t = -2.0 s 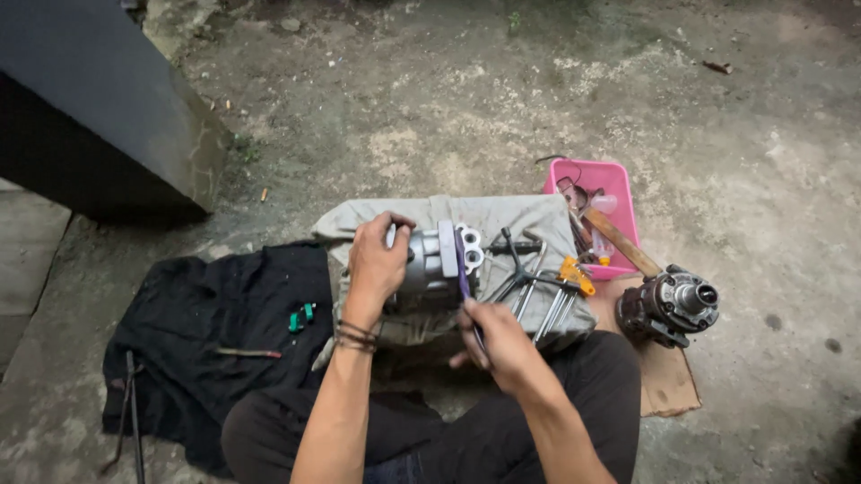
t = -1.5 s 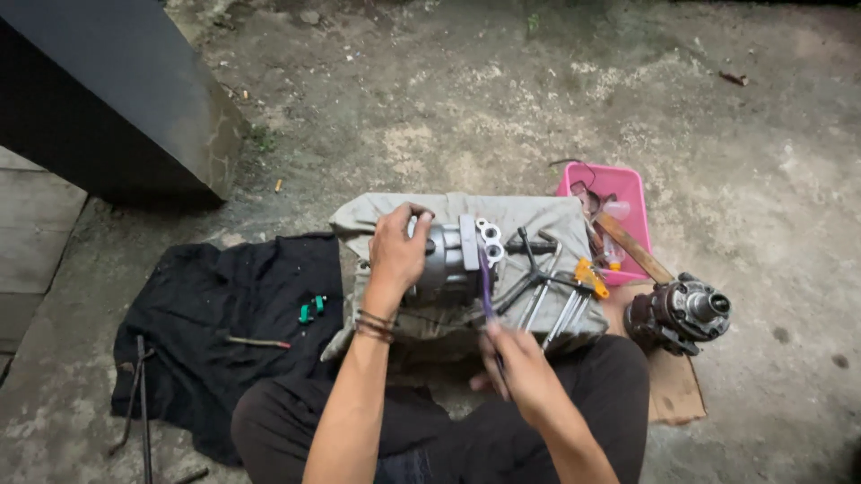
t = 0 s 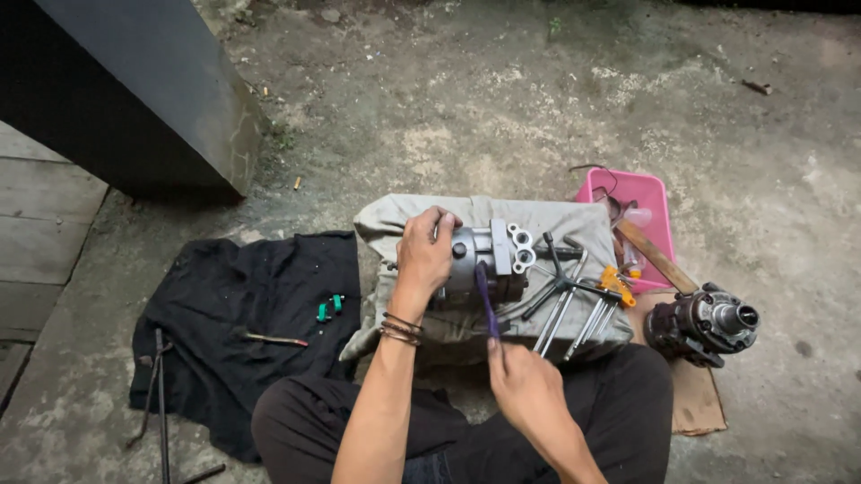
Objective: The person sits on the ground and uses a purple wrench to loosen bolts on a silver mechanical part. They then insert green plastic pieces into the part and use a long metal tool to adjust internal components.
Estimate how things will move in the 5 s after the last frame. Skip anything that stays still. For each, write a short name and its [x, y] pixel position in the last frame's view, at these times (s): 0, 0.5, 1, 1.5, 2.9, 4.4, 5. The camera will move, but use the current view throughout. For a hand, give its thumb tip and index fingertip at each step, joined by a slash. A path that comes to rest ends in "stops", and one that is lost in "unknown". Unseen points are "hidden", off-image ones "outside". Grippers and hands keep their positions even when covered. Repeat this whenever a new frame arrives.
purple toothbrush: [490, 315] [492, 284] [494, 306] [454, 310] [464, 305] [465, 287] [469, 276]
left hand: [449, 219]/[455, 227] [447, 219]/[454, 226] [442, 218]/[454, 223] [438, 218]/[453, 217] [439, 220]/[456, 212] [435, 252]/[449, 204] [435, 255]/[450, 207]
right hand: [494, 347]/[503, 374] [495, 310]/[506, 338] [497, 339]/[508, 361] [460, 340]/[459, 373] [474, 331]/[479, 369] [472, 305]/[471, 349] [468, 290]/[480, 332]

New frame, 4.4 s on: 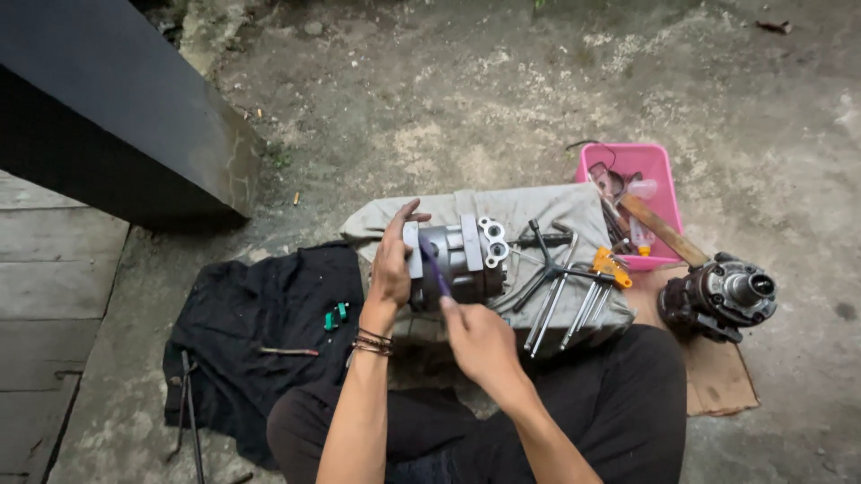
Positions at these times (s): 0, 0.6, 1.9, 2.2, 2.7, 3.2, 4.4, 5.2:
purple toothbrush: [443, 285] [445, 273] [436, 330] [439, 329] [444, 310] [446, 322] [436, 311] [428, 328]
left hand: [408, 253]/[418, 203] [407, 257]/[419, 206] [408, 229]/[426, 212] [406, 228]/[424, 218] [411, 224]/[429, 216] [410, 224]/[427, 222] [409, 218]/[428, 224] [401, 221]/[421, 231]
right hand: [449, 302]/[456, 345] [446, 288]/[461, 328] [443, 357]/[458, 381] [454, 351]/[470, 372] [452, 326]/[480, 359] [459, 343]/[485, 378] [448, 330]/[447, 351] [430, 348]/[428, 373]

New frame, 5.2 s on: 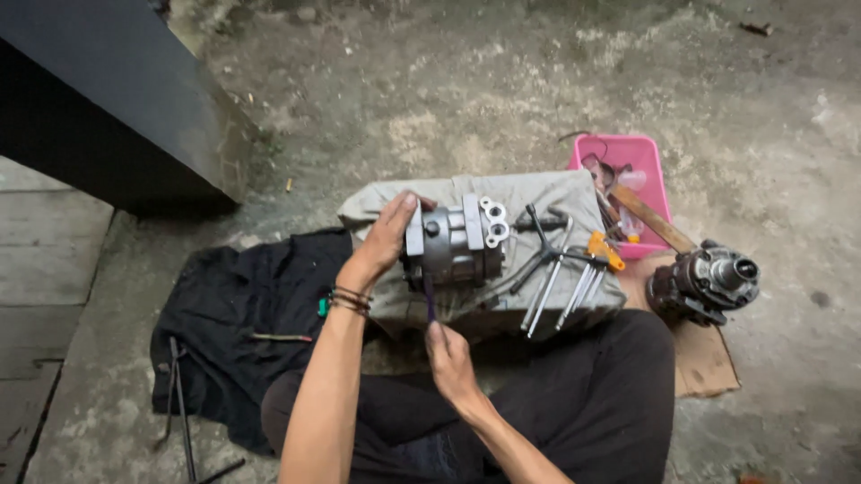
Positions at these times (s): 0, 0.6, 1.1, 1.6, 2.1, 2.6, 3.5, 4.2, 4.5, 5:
purple toothbrush: [432, 309] [437, 308] [442, 312] [433, 317] [452, 332] [526, 221] [520, 168] [500, 232] [451, 265] [452, 287]
silver compressor with label: [452, 242] [453, 243] [452, 240] [451, 239] [454, 242] [451, 237] [463, 239] [464, 234] [467, 230] [467, 227]
left hand: [410, 200]/[428, 212] [412, 203]/[430, 213] [411, 198]/[428, 211] [411, 197]/[429, 209] [415, 205]/[431, 202] [434, 266]/[417, 197] [441, 201]/[420, 208] [413, 191]/[434, 189] stops
right hand: [435, 327]/[432, 353] [449, 330]/[449, 347] [450, 335]/[445, 335] [440, 334]/[436, 345] [462, 351]/[462, 380] [467, 261]/[512, 217] [466, 196]/[503, 203] [499, 256]/[487, 267] [458, 291]/[460, 315] [457, 311]/[467, 341]

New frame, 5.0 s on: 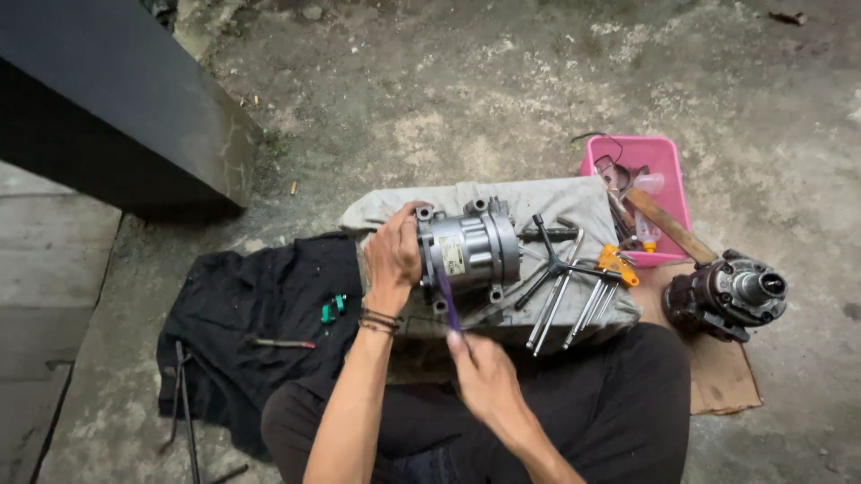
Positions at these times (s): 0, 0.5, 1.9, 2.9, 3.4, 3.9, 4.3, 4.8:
purple toothbrush: [451, 313] [442, 291] [444, 283] [444, 276] [446, 294] [439, 265] [451, 277] [457, 318]
left hand: [409, 221]/[428, 207] [408, 227]/[426, 207] [408, 229]/[429, 208] stops
right hand: [456, 340]/[467, 371] [446, 315]/[452, 353] [453, 308]/[456, 350] [449, 297]/[460, 339] [452, 323]/[463, 363] [444, 281]/[458, 320] [456, 298]/[470, 331] [465, 342]/[485, 372]

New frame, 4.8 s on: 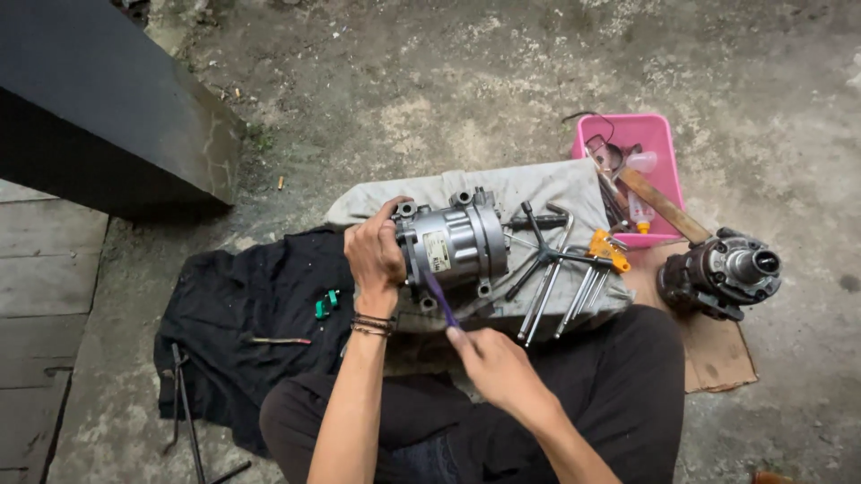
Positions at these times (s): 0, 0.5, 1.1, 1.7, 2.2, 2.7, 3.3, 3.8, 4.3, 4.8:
purple toothbrush: [447, 311] [465, 319] [467, 330] [478, 308] [475, 288] [485, 288] [464, 295] [477, 294] [486, 292] [465, 326]
left hand: [389, 229]/[408, 199] [390, 227]/[410, 199] [391, 222]/[409, 200] [415, 215]/[414, 200] [441, 236]/[422, 203] stops
right hand: [455, 335]/[476, 364] [468, 339]/[485, 378] [478, 348]/[502, 377] [495, 316]/[500, 317] [500, 286]/[506, 288] [513, 283]/[525, 284] [487, 293]/[503, 296] [500, 293]/[514, 298] [509, 290]/[528, 296] [479, 333]/[494, 354]

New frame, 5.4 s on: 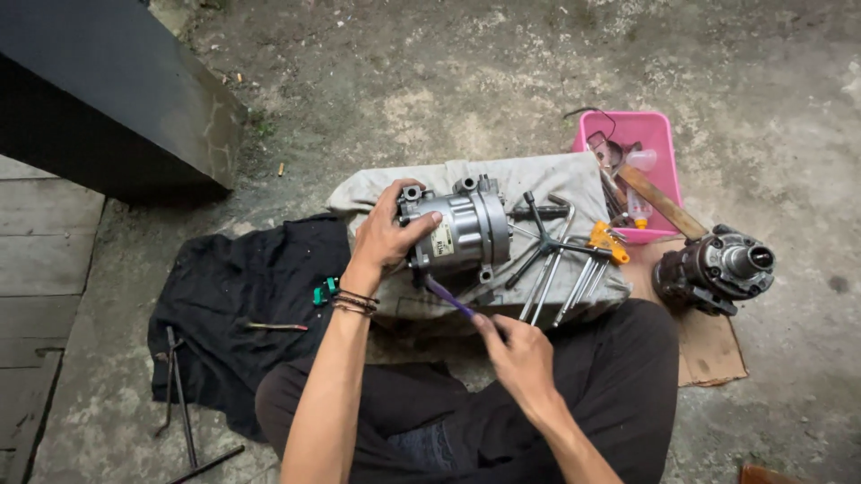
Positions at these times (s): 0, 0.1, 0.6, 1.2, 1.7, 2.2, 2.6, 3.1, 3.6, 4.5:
purple toothbrush: [463, 308] [448, 299] [555, 287] hidden hidden hidden [527, 266] stops
silver compressor with label: [453, 230] [455, 229] [454, 232] [455, 227] [453, 235] [449, 231] [442, 209] [444, 213] [440, 213] [441, 219]
left hand: [433, 220]/[418, 190] [435, 219]/[420, 189] [432, 220]/[419, 187] [447, 229]/[407, 198] [438, 253]/[398, 190] [421, 257]/[397, 188] [417, 239]/[397, 166] [423, 246]/[397, 175] [352, 271]/[338, 235] [311, 292]/[302, 289]
right hand: [481, 321]/[492, 346] [463, 311]/[471, 330] [568, 314]/[561, 321] [475, 226]/[505, 213] [465, 256]/[499, 211] [474, 274]/[500, 230] [466, 253]/[499, 204] [468, 263]/[499, 217] [461, 251]/[505, 181] [550, 293]/[593, 238]

